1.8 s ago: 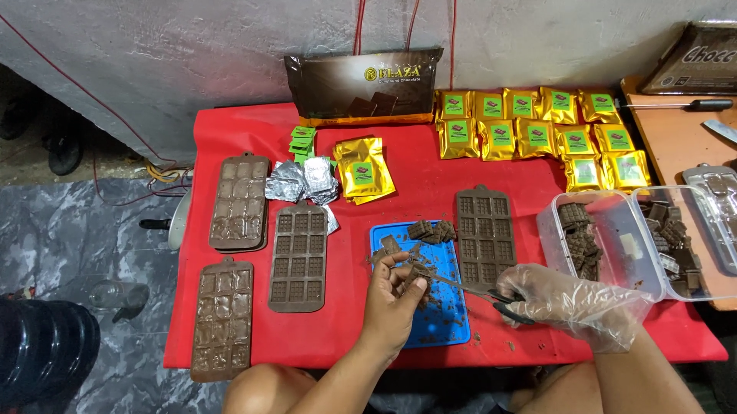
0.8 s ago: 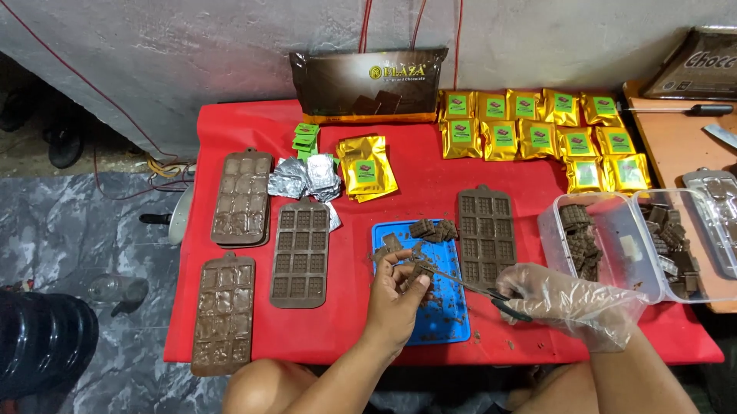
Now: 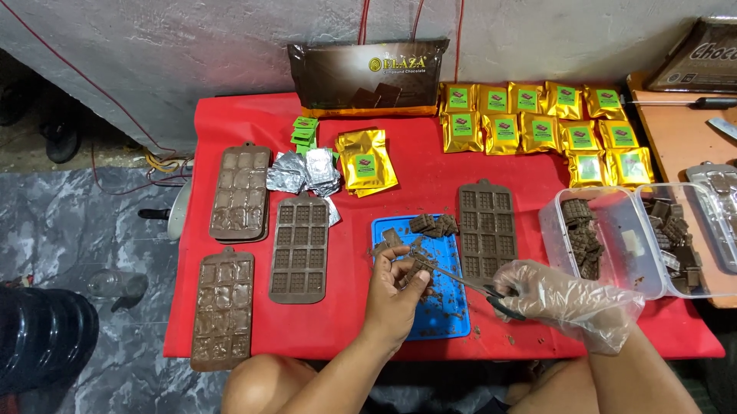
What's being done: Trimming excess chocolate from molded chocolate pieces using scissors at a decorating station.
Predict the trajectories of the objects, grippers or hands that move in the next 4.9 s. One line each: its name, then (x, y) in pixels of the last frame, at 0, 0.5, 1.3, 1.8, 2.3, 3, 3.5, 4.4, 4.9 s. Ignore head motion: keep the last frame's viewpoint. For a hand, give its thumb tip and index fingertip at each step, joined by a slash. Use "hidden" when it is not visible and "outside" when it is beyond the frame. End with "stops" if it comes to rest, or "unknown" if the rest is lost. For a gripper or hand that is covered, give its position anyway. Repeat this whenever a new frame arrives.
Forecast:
black-handled scissors: (477, 286) (493, 278) (486, 287) (485, 285) (481, 288) (486, 279) (488, 281) (484, 285) (486, 272)
right hand: (497, 309)/(502, 305) (531, 297)/(518, 285) (508, 306)/(513, 299) (506, 305)/(514, 302) (501, 308)/(514, 302) (502, 297)/(517, 300) (511, 305)/(516, 297) (501, 304)/(513, 304) (504, 293)/(518, 294)

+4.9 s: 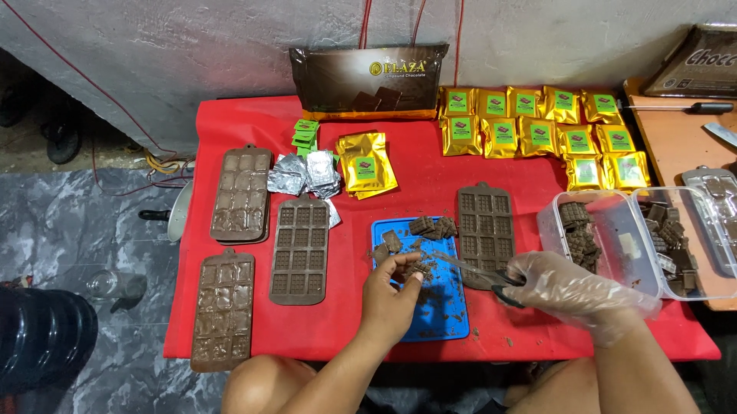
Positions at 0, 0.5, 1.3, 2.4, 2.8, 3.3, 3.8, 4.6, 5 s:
black-handled scissors: (484, 274) (481, 285) (480, 282) (487, 283) (493, 283) (500, 285) (482, 283) (481, 288) (481, 288)
molded chocolate piece: (411, 269) (406, 264) (393, 231) (401, 222) stops
molded chocolate piece: hidden hidden hidden (387, 253) (387, 254) (403, 270) (415, 271) (423, 272) (423, 274)
left hand: (419, 275)/(421, 256) (412, 273)/(411, 261) (398, 235)/(395, 231) (389, 265)/(379, 241) (384, 264)/(381, 253) (396, 270)/(405, 265) (412, 292)/(422, 264) (428, 280)/(431, 286) (430, 281)/(434, 286)
right hand: (501, 295)/(515, 296) (512, 303)/(517, 297) (510, 293)/(512, 287) (525, 296)/(520, 293) (526, 298)/(527, 296) (527, 304)/(549, 313) (519, 303)/(501, 284) (504, 310)/(516, 301) (503, 305)/(509, 296)

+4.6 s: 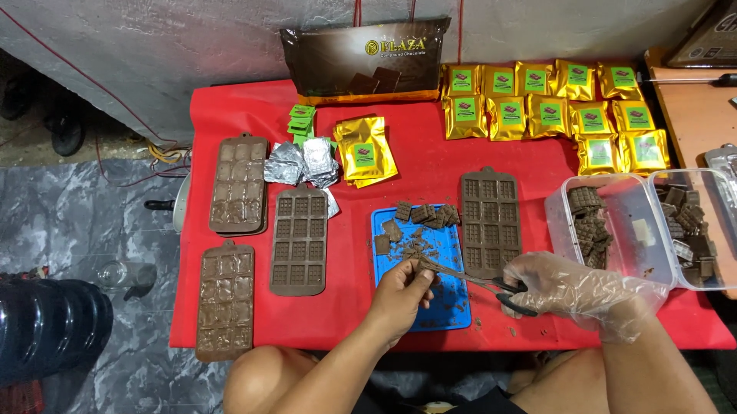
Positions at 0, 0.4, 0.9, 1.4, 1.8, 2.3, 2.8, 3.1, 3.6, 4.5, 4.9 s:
right hand: (508, 305)/(521, 295) (506, 300)/(513, 290) (505, 299)/(517, 293) (497, 294)/(515, 292) (527, 293)/(512, 261) (510, 298)/(515, 287) (509, 302)/(526, 296) (512, 297)/(520, 290) (506, 297)/(514, 290) (523, 291)/(512, 258) (502, 298)/(512, 286)

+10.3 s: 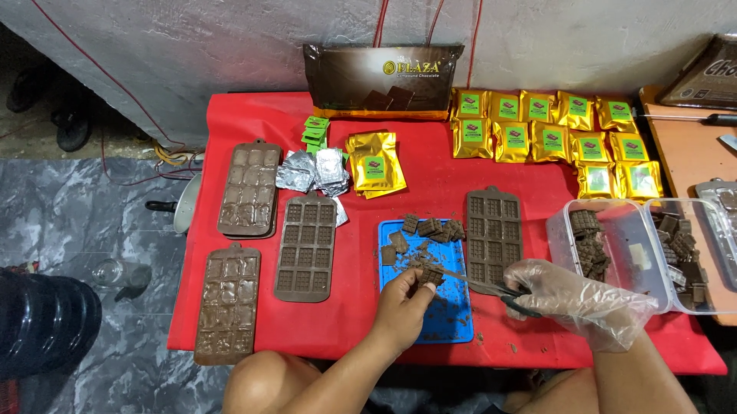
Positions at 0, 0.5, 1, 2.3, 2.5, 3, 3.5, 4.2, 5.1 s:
black-handled scissors: (491, 286) (497, 284) (491, 293) (475, 301) stops
molded chocolate piece: (398, 243) (398, 243) (398, 243) (398, 243) (398, 243) (398, 243) (396, 243) (391, 243) (408, 282)
left hand: (431, 285)/(435, 291) (431, 285)/(435, 292) (436, 283)/(423, 303) (438, 300)/(426, 273) (408, 317)/(440, 279) (407, 304)/(428, 280) (404, 303)/(408, 294) (393, 271)/(376, 240) (417, 289)/(421, 279)
right hand: (516, 306)/(515, 296) (507, 301)/(521, 300) (512, 317)/(515, 305) (432, 251)/(441, 244) (417, 224)/(435, 219) (407, 224)/(414, 224) (402, 243)/(403, 240) (390, 240)/(395, 243) (496, 328)/(511, 307)

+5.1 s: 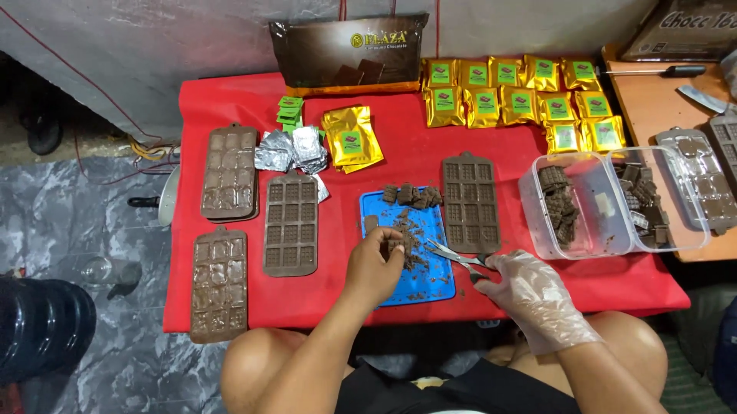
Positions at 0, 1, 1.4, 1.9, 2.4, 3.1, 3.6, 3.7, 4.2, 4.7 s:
black-handled scissors: (462, 260) (458, 262) (463, 264) (460, 267) (446, 248) (437, 272) stops
left hand: (397, 249)/(401, 240) (408, 294)/(438, 257) (400, 295)/(427, 250) (404, 292)/(426, 255) (400, 245)/(398, 236) (396, 234)/(388, 229) stops
right hand: (476, 282)/(490, 262) (475, 286)/(504, 283) (481, 289)/(501, 279) (474, 287)/(502, 285) (456, 277)/(460, 265) (440, 290)/(451, 298) (442, 288)/(460, 299) (442, 285)/(459, 299) (441, 280)/(453, 294) (449, 282)/(456, 297)

